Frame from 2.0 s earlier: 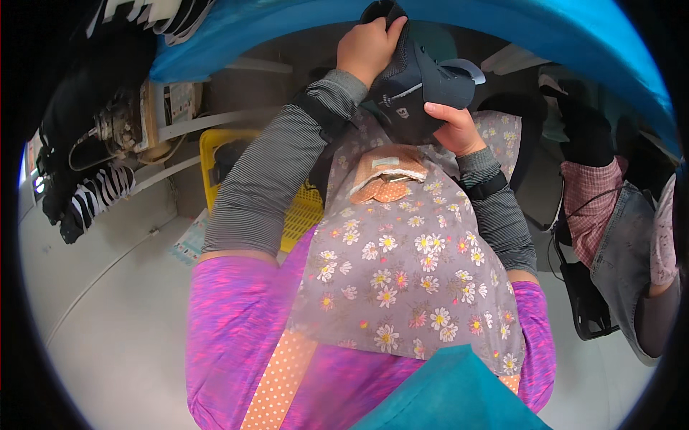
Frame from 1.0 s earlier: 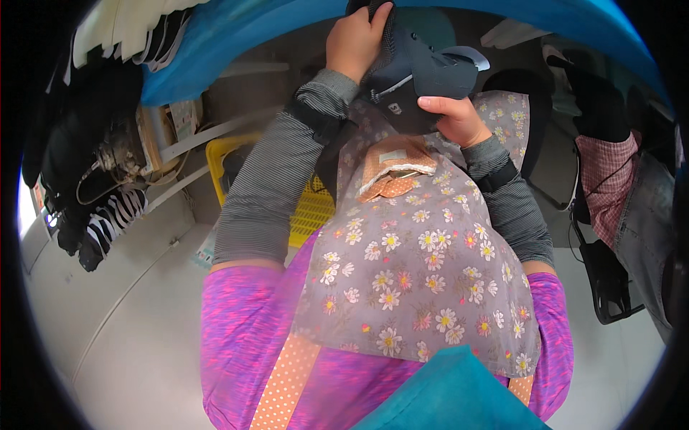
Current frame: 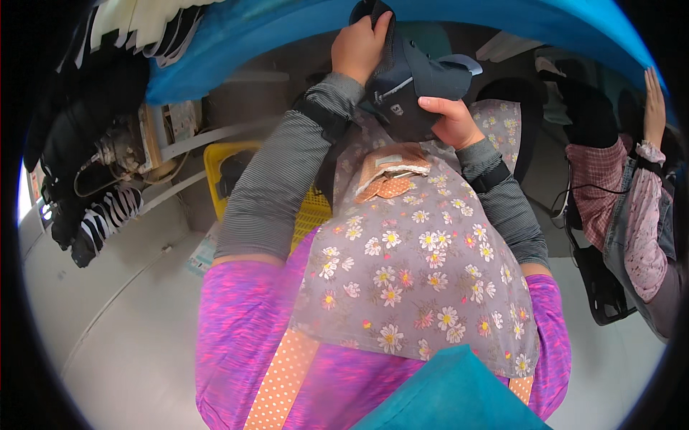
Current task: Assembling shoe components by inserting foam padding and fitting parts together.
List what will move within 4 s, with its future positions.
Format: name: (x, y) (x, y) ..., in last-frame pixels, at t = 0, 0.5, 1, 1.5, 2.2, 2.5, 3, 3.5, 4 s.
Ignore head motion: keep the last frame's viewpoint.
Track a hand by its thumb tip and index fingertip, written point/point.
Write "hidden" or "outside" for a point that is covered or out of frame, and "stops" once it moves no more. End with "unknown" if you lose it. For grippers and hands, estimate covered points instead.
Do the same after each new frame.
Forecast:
black shoe upper: (407, 80) (392, 73) (376, 90) (373, 92) (400, 86) (401, 84) (402, 88) stops
left hand: (391, 18)/(375, 33) (365, 24)/(351, 30) (306, 51)/(324, 63) (311, 88)/(328, 70) (364, 28)/(356, 30) (378, 27)/(367, 35) (374, 24)/(364, 36) (378, 23)/(369, 33) (373, 28)/(364, 38)
right hand: (424, 98)/(409, 86) (411, 99)/(405, 81) (432, 94)/(411, 78) (421, 100)/(404, 82) (417, 88)/(409, 73) (413, 88)/(405, 73) (424, 86)/(413, 71) stops

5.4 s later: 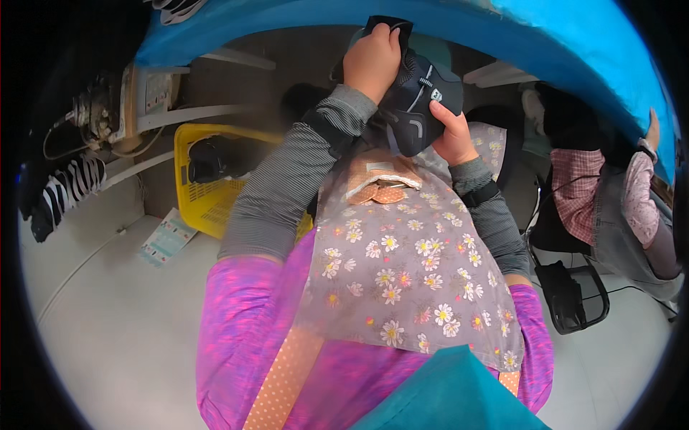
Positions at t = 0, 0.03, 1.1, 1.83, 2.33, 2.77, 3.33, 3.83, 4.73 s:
black shoe upper: (416, 95) (415, 94) (418, 89) (403, 82) (393, 87) (398, 84) (418, 100) (414, 102) (413, 109)
left hand: (397, 30)/(386, 40) (397, 30)/(386, 40) (397, 30)/(386, 40) (371, 36)/(365, 32) (330, 83)/(335, 66) (359, 99)/(342, 92) (398, 36)/(383, 34) (409, 44)/(397, 47) (400, 50)/(390, 59)
right hand: (430, 103)/(421, 87) (432, 102)/(422, 86) (438, 96)/(429, 78) (429, 104)/(422, 85) (442, 109)/(424, 94) (420, 117)/(416, 101) (454, 103)/(436, 89) (450, 105)/(430, 93) (450, 101)/(429, 93)

